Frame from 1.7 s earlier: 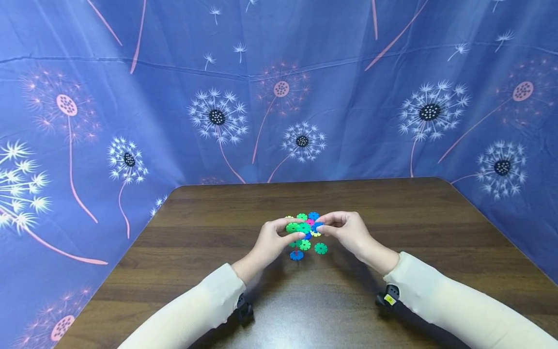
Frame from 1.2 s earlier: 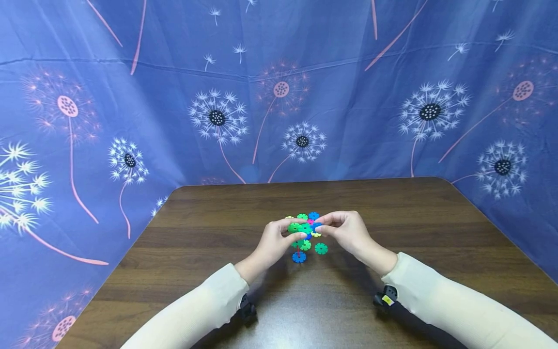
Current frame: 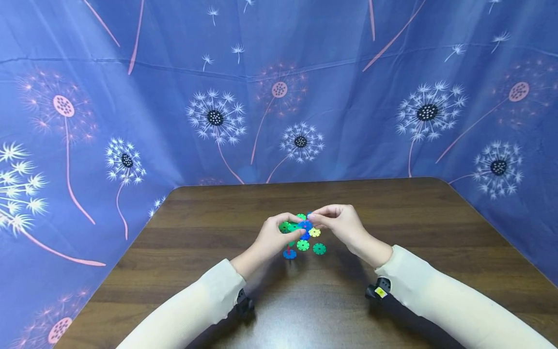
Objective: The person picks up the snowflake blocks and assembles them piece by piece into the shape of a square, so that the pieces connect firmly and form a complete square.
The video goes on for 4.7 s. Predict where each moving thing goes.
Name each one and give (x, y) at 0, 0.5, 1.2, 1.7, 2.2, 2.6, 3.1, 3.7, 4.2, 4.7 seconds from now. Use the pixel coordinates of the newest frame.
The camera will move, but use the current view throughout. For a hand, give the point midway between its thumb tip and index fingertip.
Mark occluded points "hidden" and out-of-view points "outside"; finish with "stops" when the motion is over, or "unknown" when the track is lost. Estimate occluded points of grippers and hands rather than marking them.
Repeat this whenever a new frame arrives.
right hand: (315, 218) (319, 220) (319, 233) (318, 236) (322, 235) (323, 229) (322, 227) (318, 229) (318, 229) (324, 231)

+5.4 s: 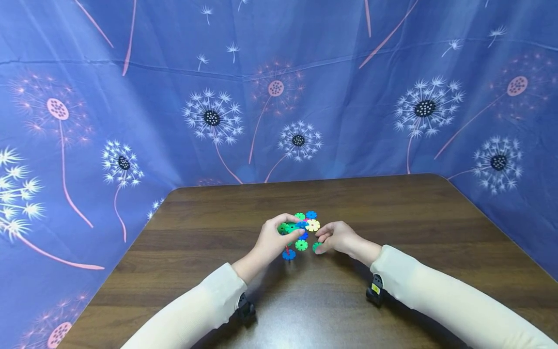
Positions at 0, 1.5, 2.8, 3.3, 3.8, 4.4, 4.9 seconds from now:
pale yellow snowflake block: (313, 225) (312, 226) (313, 226) (312, 226) (311, 225) (309, 223) (299, 222)
green snowflake block: (318, 247) (324, 228) (323, 224) (322, 224) (322, 223) (319, 221) (307, 219)
right hand: (322, 246) (332, 229) (330, 225) (329, 226) (329, 226) (326, 222) (316, 221)

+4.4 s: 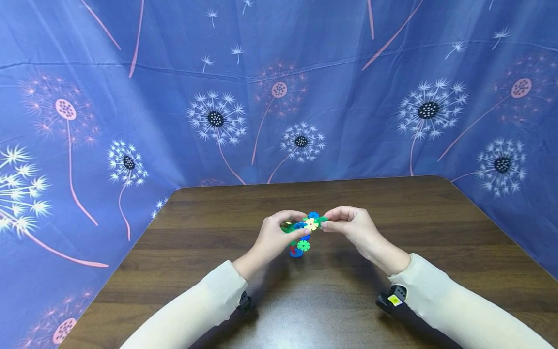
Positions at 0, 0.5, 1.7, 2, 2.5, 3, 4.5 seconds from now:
multicolored snowflake block assembly: (296, 236) (300, 238) (305, 252) stops
blue snowflake block: (300, 225) hidden (291, 246) stops
pale yellow snowflake block: (311, 224) (301, 222) (292, 241) stops
green snowflake block: (321, 221) (309, 219) (292, 232) stops
left hand: (314, 225) (319, 222) (301, 234) (300, 235) stops
right hand: (328, 223) (318, 221) (311, 246) (308, 250) (304, 252) (308, 249) (308, 240)

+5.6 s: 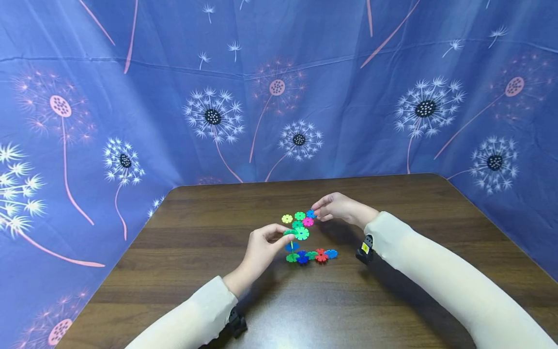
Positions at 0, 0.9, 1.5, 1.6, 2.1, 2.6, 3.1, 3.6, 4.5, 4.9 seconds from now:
blue snowflake block: (311, 214) (310, 213) (312, 215) (313, 215) (311, 216) (313, 220) (313, 227) (310, 228) (312, 229) (306, 231)
left hand: (298, 237) (300, 236) (300, 235) (300, 235) (299, 232) (298, 231) (299, 231) (299, 233) (306, 233) (309, 233)
right hand: (321, 213) (316, 213) (318, 214) (318, 214) (316, 216) (319, 220) (318, 227) stops

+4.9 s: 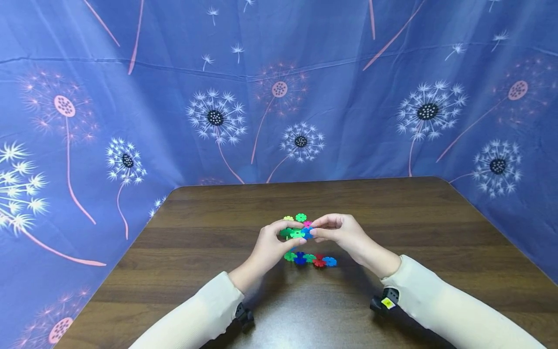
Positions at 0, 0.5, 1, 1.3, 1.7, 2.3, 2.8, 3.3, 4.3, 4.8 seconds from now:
dark blue snowflake block: (303, 238) (303, 238) (303, 238) (303, 238) (309, 231) (317, 221) (322, 224) (319, 227) (314, 231) (313, 230)
right hand: (317, 232) (323, 216) (316, 225) (311, 232) (307, 234) (321, 220) (325, 221) (322, 224) stops

